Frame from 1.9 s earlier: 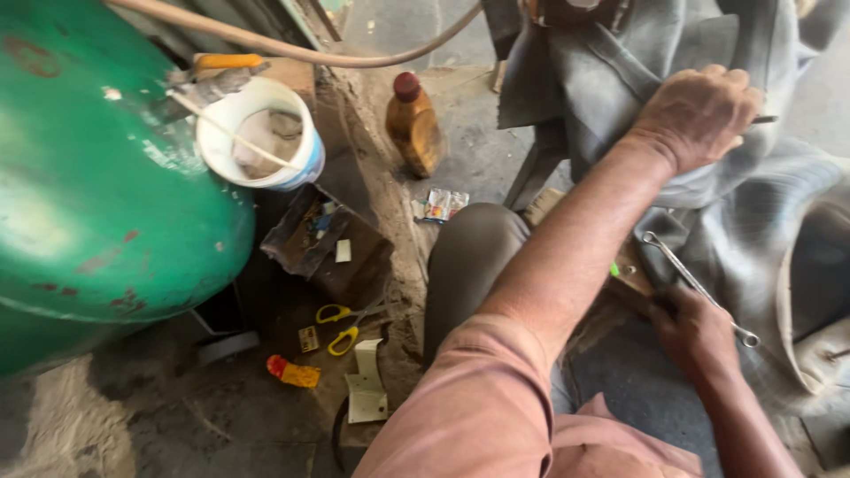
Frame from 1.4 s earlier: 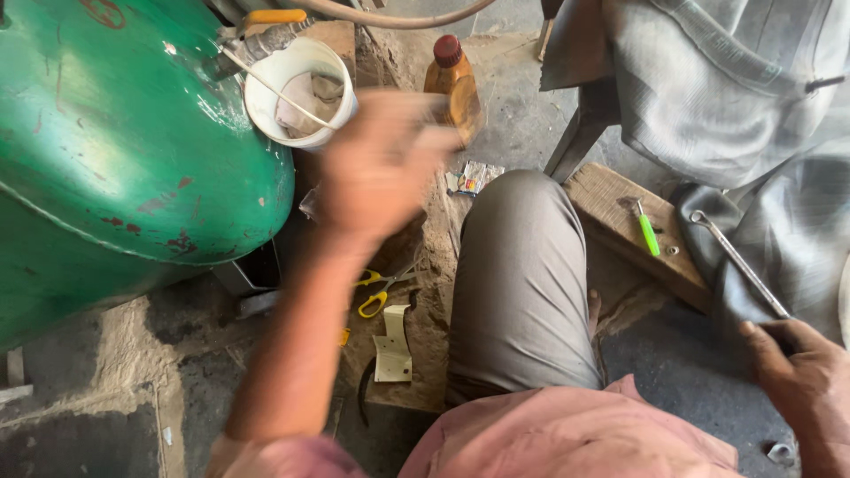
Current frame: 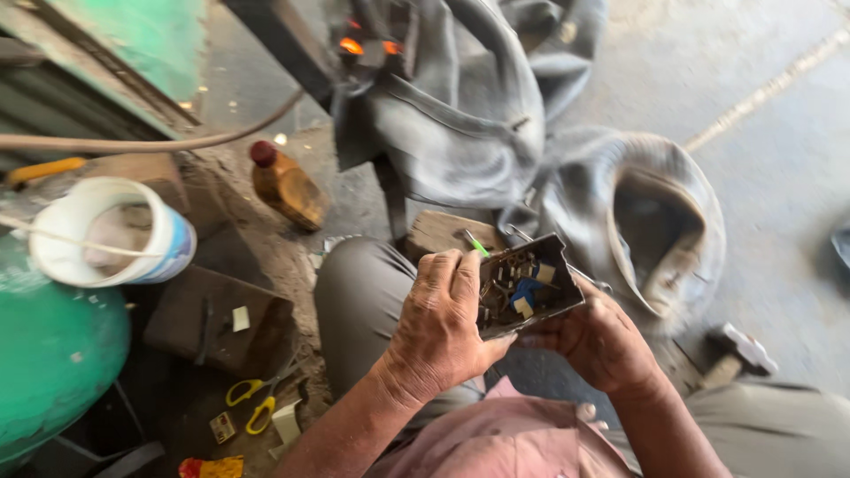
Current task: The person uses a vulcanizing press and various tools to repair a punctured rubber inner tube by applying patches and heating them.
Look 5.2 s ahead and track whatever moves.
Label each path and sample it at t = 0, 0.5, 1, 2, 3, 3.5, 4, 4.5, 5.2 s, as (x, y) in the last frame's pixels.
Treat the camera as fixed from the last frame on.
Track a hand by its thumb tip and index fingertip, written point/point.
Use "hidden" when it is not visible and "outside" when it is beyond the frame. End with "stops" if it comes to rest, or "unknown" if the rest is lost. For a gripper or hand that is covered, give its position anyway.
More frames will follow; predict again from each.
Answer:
small dark open box of parts: (526, 285) (571, 312) (587, 326) (600, 307) (593, 307) (583, 317) (589, 310) (583, 310) (562, 314)
left hand: (509, 336)/(474, 249) (479, 275)/(509, 281) (550, 304)/(558, 311) (520, 330)/(531, 298) (533, 346)/(542, 316) (523, 334)/(534, 311) (527, 335)/(532, 304) (527, 337)/(531, 307) (530, 341)/(527, 311)
right hand: (597, 304)/(537, 269) (634, 310)/(568, 285) (656, 295)/(602, 261) (673, 358)/(681, 317) (584, 399)/(555, 352) (627, 382)/(636, 360) (662, 383)/(644, 358) (595, 389)/(590, 352) (592, 350)/(590, 340)

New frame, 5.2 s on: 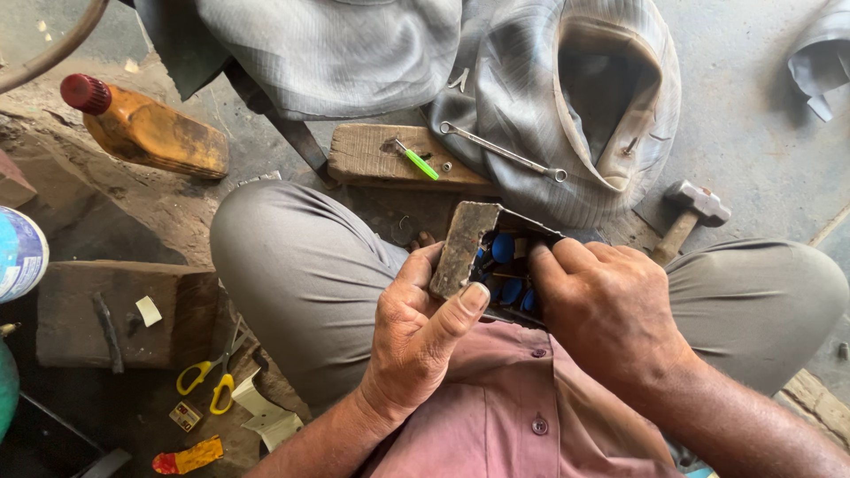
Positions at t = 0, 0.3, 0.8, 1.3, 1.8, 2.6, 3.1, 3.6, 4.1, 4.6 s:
small dark open box of parts: (505, 268) (506, 276) (461, 278) (25, 370) (70, 338) (57, 326) (74, 345) stops
small metal nut: hidden (544, 273) (571, 273) (602, 214) (575, 230) (580, 220) (543, 248) (512, 232) (511, 143) (444, 13)
grey rubber inner tube with valve stem: (339, 53) (339, 53) (339, 53) (339, 53) (339, 53) (339, 53) (339, 53) outside outside outside
left hand: (476, 294)/(471, 252) (457, 285)/(468, 253) (398, 285)/(423, 254) outside (22, 394)/(57, 355) (36, 385)/(89, 348) (89, 363)/(124, 378) (426, 51)/(391, 4) (426, 46)/(405, 19) (430, 34)/(408, 11)
right hand: (550, 281)/(548, 270) (570, 276)/(553, 265) (583, 269)/(563, 275) (591, 219)/(581, 220) (584, 223)/(575, 221) (594, 213)/(584, 214) (557, 239)/(545, 233) (522, 233)/(511, 223) (518, 143)/(508, 135) (451, 12)/outside

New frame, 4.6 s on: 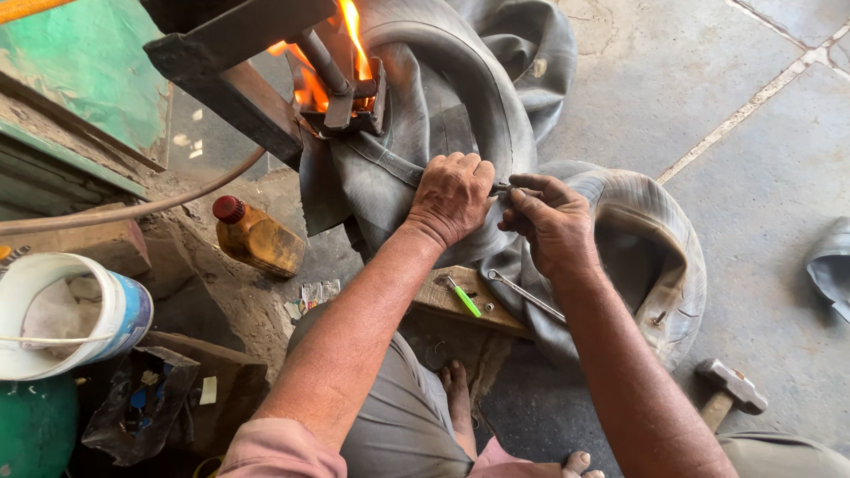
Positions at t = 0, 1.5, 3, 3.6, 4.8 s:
small metal nut: (511, 190) (545, 217) (501, 187) stops
right hand: (518, 192)/(513, 180) (555, 226)/(533, 203) (504, 194)/(511, 187) (506, 190)/(505, 179) (524, 199)/(517, 177)

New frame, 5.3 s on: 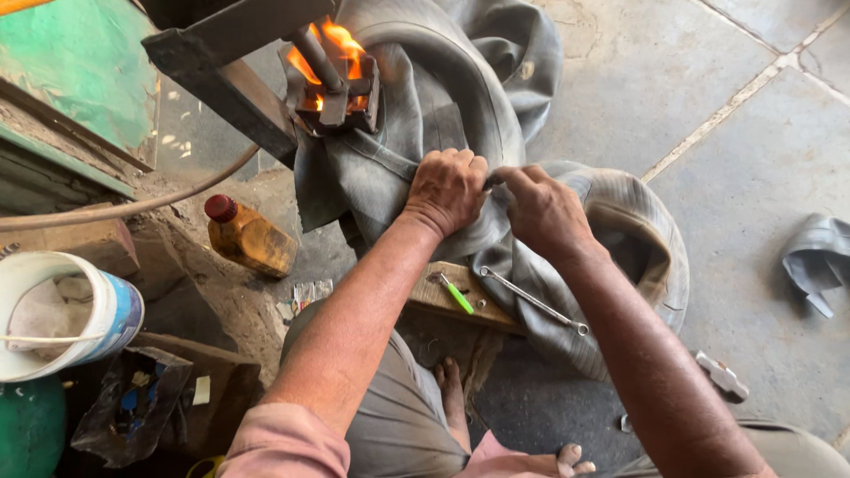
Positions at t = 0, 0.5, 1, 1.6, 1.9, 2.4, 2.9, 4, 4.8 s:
silver ring spanner: (533, 300) (533, 300) (533, 300) (533, 300) (533, 300) (533, 300) (533, 300) (516, 289) (536, 332)
right hand: (522, 197)/(505, 176) (513, 196)/(504, 176) (493, 195)/(494, 184) (497, 186)/(496, 168) (492, 189)/(503, 177) (490, 184)/(506, 184) (492, 184)/(509, 185) (524, 296)/(531, 289) (550, 336)/(534, 330)

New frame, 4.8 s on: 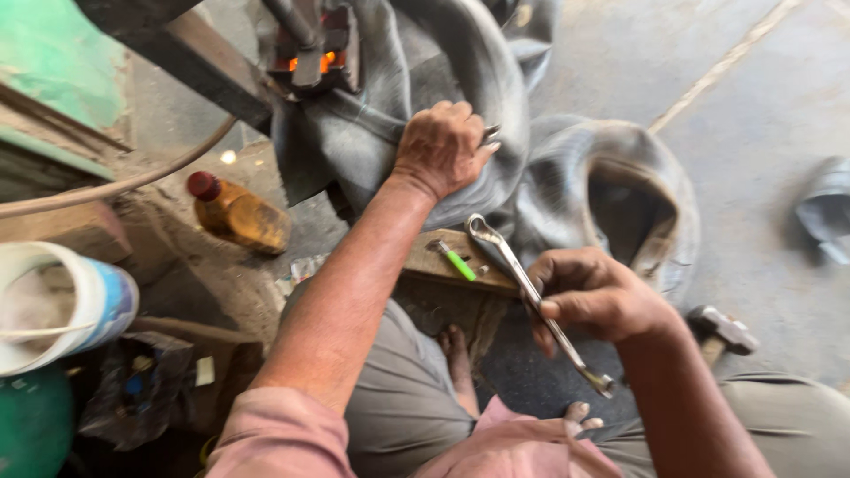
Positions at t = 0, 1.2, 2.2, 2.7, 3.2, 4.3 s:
silver ring spanner: (538, 305) (557, 149) (513, 107) (519, 174) (498, 218) (484, 327)
right hand: (553, 308)/(536, 303) (568, 155)/(569, 147) (535, 101)/(530, 92) (528, 194)/(530, 174) (496, 282)/(509, 228) (492, 326)/(465, 317)

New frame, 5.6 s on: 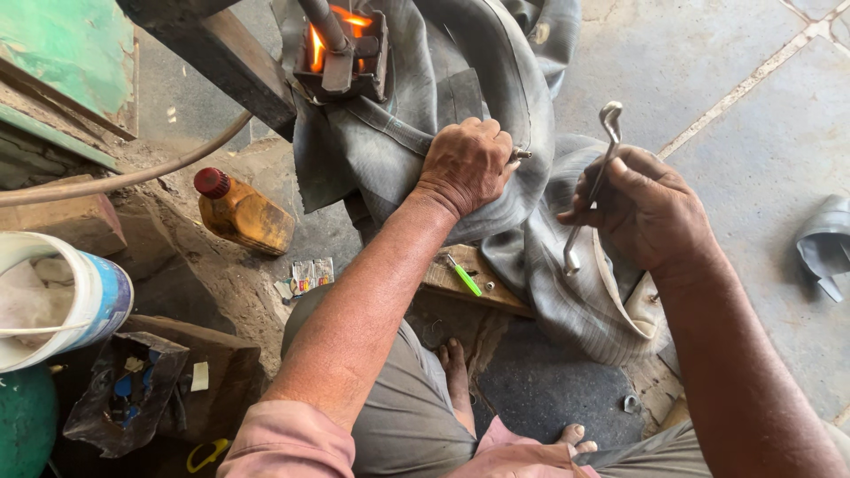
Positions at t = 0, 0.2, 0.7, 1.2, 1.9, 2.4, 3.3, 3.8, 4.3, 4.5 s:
silver ring spanner: (594, 189) (598, 171) (633, 76) (515, 53) (483, 234) (623, 145) (535, 137) (490, 234) (603, 165) (633, 76)
right hand: (612, 163)/(588, 171) (577, 171)/(575, 167) (580, 156)/(576, 143) (536, 142)/(540, 147) (524, 177)/(500, 181) (560, 173)/(573, 166) (550, 135)/(550, 132) (530, 178)/(509, 185) (550, 177)/(563, 173) (582, 151)/(579, 145)

